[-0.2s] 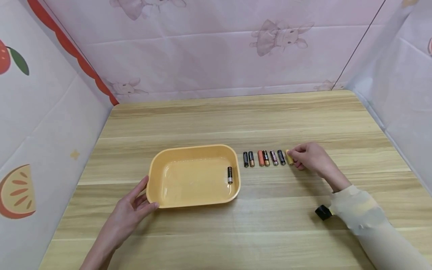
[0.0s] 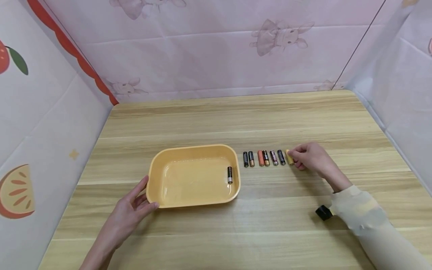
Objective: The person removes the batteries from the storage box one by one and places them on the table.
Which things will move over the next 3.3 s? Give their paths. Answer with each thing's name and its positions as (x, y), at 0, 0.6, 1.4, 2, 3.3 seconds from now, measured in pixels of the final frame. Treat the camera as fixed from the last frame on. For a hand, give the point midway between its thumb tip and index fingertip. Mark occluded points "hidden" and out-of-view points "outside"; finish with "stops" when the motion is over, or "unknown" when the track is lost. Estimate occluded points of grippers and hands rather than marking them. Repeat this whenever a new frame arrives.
right hand: (285, 155) (287, 155) (288, 155) (286, 147) (223, 172)

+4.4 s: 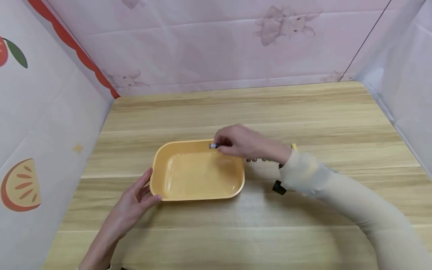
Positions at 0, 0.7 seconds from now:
black and silver battery: (217, 146) (288, 122)
right hand: (215, 148) (283, 126)

